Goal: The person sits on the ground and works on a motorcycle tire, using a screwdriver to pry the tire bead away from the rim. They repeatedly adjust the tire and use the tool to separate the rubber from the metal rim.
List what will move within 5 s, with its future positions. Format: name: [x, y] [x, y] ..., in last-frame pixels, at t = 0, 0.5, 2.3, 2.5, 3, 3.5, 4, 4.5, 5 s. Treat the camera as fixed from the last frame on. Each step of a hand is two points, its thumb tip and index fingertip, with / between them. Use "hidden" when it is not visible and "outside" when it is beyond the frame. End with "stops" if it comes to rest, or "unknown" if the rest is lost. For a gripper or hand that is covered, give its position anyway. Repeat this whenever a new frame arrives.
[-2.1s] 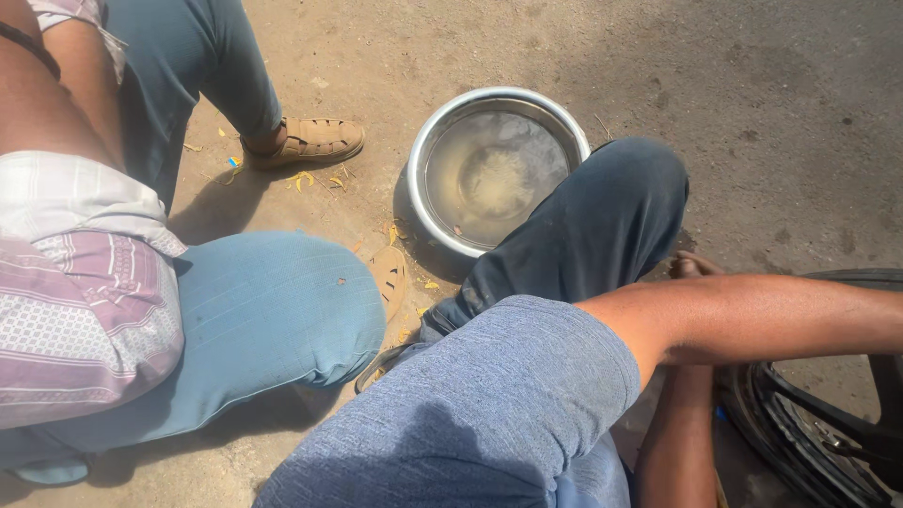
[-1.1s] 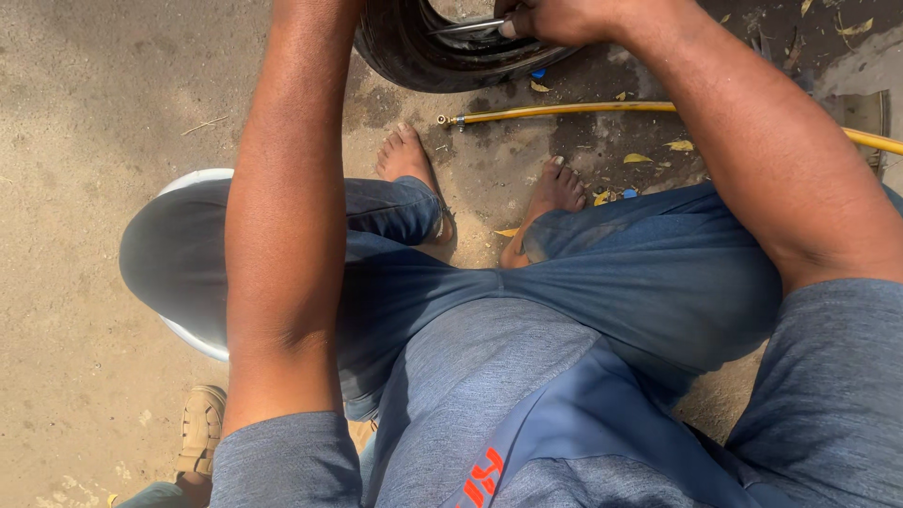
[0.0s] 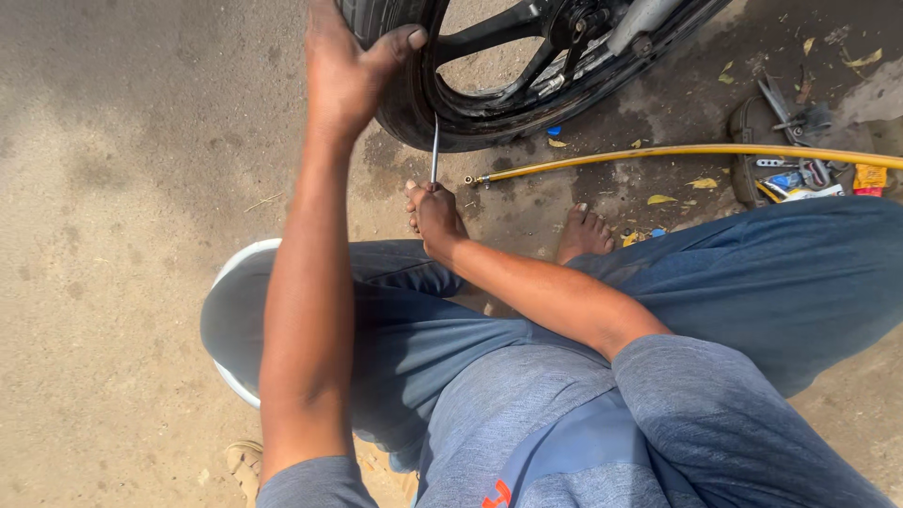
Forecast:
screwdriver with red handle: [433, 167] [449, 160] [536, 141] [510, 117] [487, 142] [435, 196] [489, 104] [460, 144] [413, 173]
black motorcycle wheel with tire: [508, 63] outside hidden [480, 96] [486, 91] [493, 85] [500, 80] [511, 83] [527, 68]
left hand: [416, 30]/outside [421, 74]/[341, 27] unknown
right hand: [409, 187]/[415, 195] [432, 184]/[436, 191] [543, 179]/[551, 157] [531, 135]/[526, 111] [493, 159]/[487, 153] [418, 222]/[420, 216] [504, 117]/[496, 108] [461, 165]/[458, 165] [391, 189]/[385, 205]

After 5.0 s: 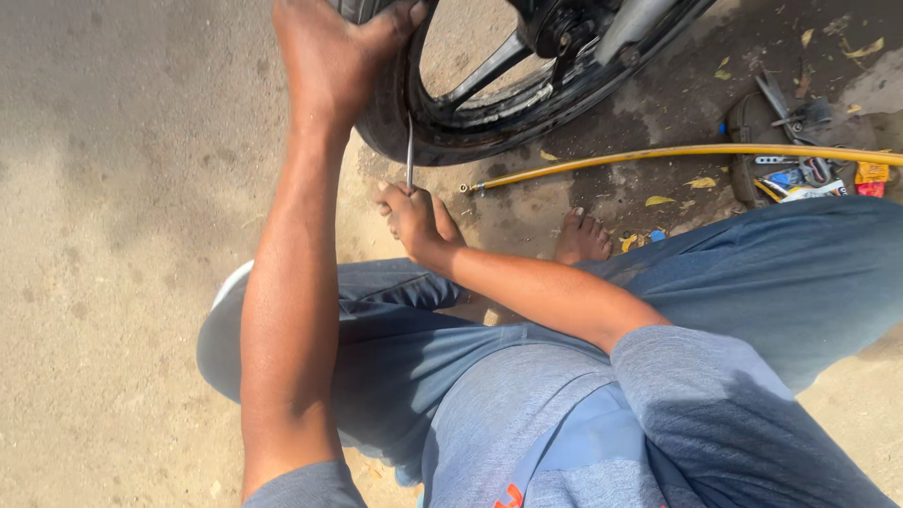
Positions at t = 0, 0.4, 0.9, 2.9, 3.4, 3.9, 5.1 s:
screwdriver with red handle: [409, 169] [410, 175] [417, 179] [507, 102] [506, 140] [465, 171] [524, 160]
black motorcycle wheel with tire: [513, 62] [526, 47] [519, 23] hidden hidden [477, 93] [490, 115]
right hand: [387, 186]/[382, 201] [385, 194]/[386, 215] [400, 194]/[403, 225] [534, 112]/[531, 101] [517, 156]/[509, 138] [444, 198]/[444, 200] [543, 182]/[546, 165]

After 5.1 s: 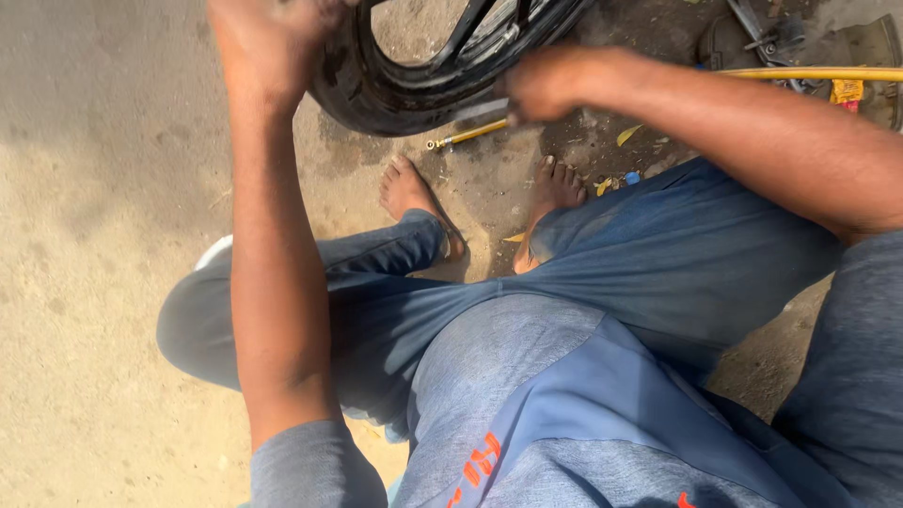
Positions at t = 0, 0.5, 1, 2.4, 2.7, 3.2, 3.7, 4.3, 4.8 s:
screwdriver with red handle: [487, 109] [453, 90] [410, 180] [458, 83] [455, 85] [441, 141] [426, 168] [353, 103] [400, 121]
black motorcycle wheel with tire: [437, 59] [413, 79] [439, 68] hidden [421, 75] [441, 75] [453, 59] outside outside
left hand: outside outside/[311, 4] [389, 37]/[325, 11] unknown
right hand: [508, 128]/[510, 111] [464, 102]/[467, 89] [383, 201]/[384, 205] [485, 98]/[475, 77] [474, 98]/[469, 90] [444, 165]/[435, 149] [414, 196]/[411, 186] [339, 151]/[331, 140] [402, 163]/[399, 147]

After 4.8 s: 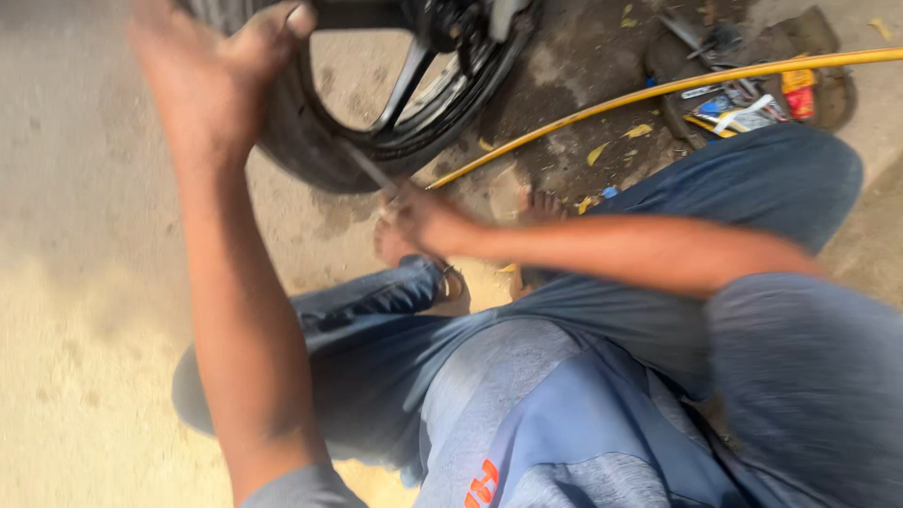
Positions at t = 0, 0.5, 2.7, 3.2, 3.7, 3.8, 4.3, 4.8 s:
screwdriver with red handle: [378, 175] [419, 112] [417, 129] [390, 193] [391, 201] [383, 197] [346, 199] [438, 141]
black motorcycle wheel with tire: [388, 63] [393, 128] hidden hidden [383, 102] [392, 83] [403, 20] [396, 1]
left hand: [291, 30]/[232, 12] [332, 67]/[310, 62] unknown
right hand: [385, 212]/[381, 198] [445, 122]/[429, 106] [433, 129]/[426, 118] [392, 208]/[390, 210] [376, 222]/[386, 232] [371, 226]/[381, 238] [325, 224]/[333, 237] [454, 161]/[455, 149]

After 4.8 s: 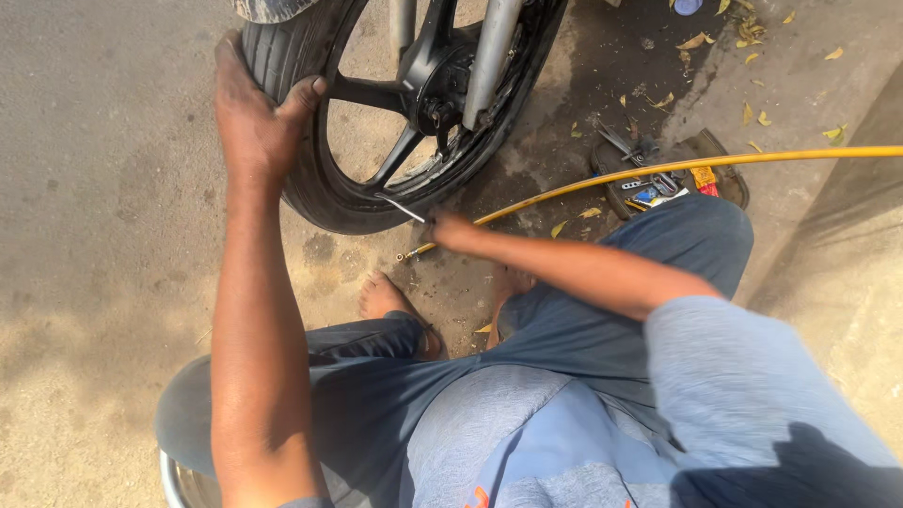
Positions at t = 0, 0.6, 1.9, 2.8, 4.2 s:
screwdriver with red handle: [412, 214] hidden [590, 2] [414, 171] [356, 244]
black motorcycle wheel with tire: [402, 92] [382, 133] [386, 102] hidden [387, 144]
left hand: [327, 89]/[240, 34] [299, 90]/[272, 94] [306, 173]/[242, 145] unknown
right hand: [425, 231]/[426, 223] [433, 49]/[444, 55] [599, 13]/[605, 5] [438, 176]/[428, 165] [362, 258]/[350, 247]

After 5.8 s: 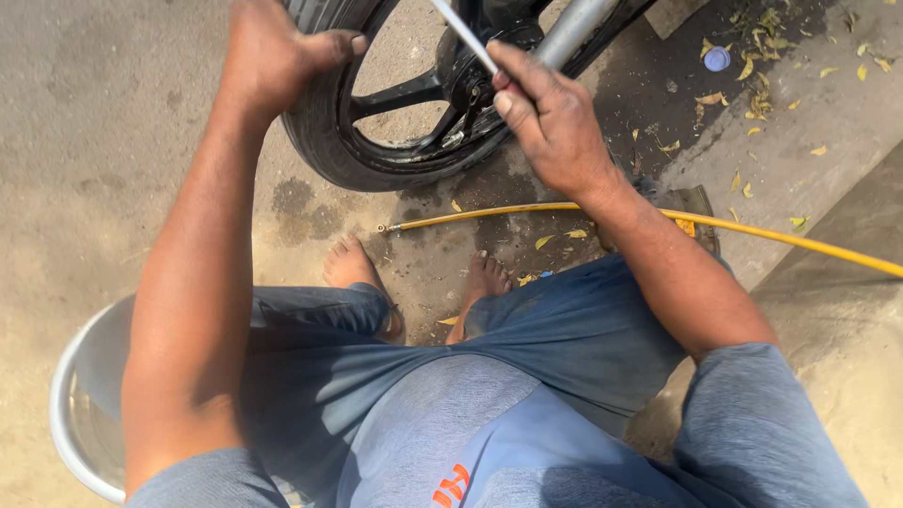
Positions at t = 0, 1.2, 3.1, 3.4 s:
screwdriver with red handle: [480, 51] [426, 157] [423, 158] [413, 194]
right hand: [497, 103]/[493, 52] [437, 177]/[420, 172] [438, 170]/[435, 160] [418, 214]/[411, 200]

